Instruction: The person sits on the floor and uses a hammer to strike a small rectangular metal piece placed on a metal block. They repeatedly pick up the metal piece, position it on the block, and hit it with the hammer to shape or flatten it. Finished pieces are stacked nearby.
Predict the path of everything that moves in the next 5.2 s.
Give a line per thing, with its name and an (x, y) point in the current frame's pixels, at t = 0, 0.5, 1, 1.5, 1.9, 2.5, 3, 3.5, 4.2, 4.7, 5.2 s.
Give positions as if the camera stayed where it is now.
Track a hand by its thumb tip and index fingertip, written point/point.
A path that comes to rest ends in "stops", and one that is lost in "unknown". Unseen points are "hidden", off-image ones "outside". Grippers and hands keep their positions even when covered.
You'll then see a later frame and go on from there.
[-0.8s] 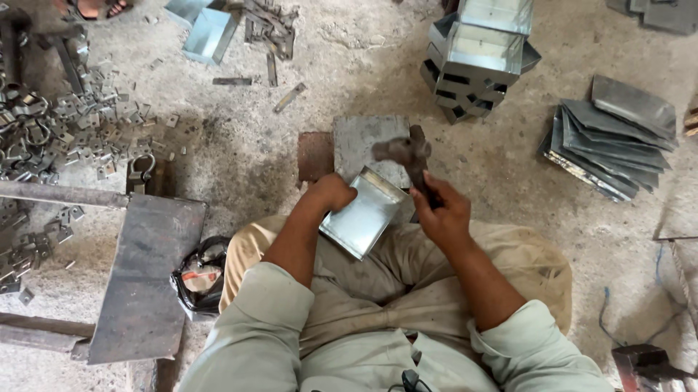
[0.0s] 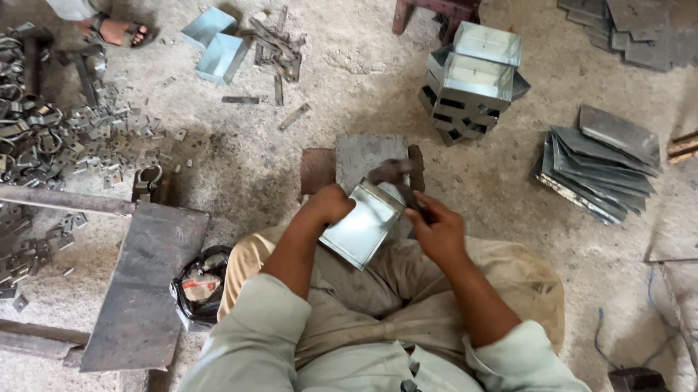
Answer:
ball-peen hammer: (405, 189) (497, 142) (355, 158) (396, 160) (478, 183) (425, 185) (429, 175) (429, 181) (428, 182) (414, 193) (411, 206)
open sheet-metal box: (362, 224) (392, 172) (398, 172) (388, 173) (346, 173) (345, 166) (351, 172) (344, 190) (347, 195) (346, 184) (323, 143)
left hand: (351, 202)/(345, 200) (363, 174)/(354, 156) (365, 174)/(356, 157) (361, 176)/(351, 156) (340, 168)/(343, 158) (336, 160)/(335, 150) (337, 158)/(333, 152) (331, 177)/(329, 156) (339, 178)/(330, 160) (339, 176)/(322, 150) (293, 111)/(282, 106)
right hand: (408, 212)/(418, 192) (484, 171)/(502, 159) (379, 180)/(381, 154) (409, 185)/(419, 160) (468, 207)/(486, 187) (430, 210)/(434, 184) (426, 205)/(436, 184) (429, 206)/(436, 187) (423, 204)/(430, 192) (414, 211)/(418, 198) (407, 219)/(419, 195)

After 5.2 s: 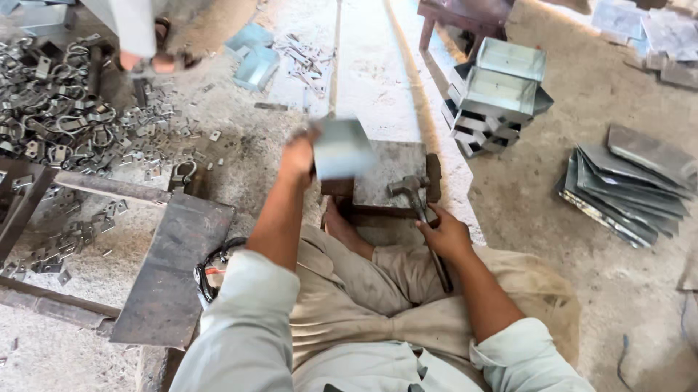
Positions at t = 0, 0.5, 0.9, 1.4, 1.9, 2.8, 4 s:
ball-peen hammer: (420, 210) (421, 214) (418, 211) (417, 199) (417, 199) (417, 199) (451, 212)
open sheet-metal box: (342, 149) (268, 71) stops
open sheet-metal box: (499, 94) (499, 94) (499, 94) (499, 94) (493, 82) (381, 243) (363, 173)
left hand: (312, 116)/(304, 112) (334, 208)/(317, 194) (343, 264)/(317, 232) (341, 241)/(338, 239) (364, 227)/(362, 225) (376, 235)/(372, 222) (363, 173)/(368, 164)
right hand: (417, 224)/(431, 202) (420, 221)/(434, 198) (421, 219)/(436, 196) (470, 139)/(480, 129) (471, 118)/(481, 104) (386, 234)/(382, 216) (443, 226)/(449, 221)

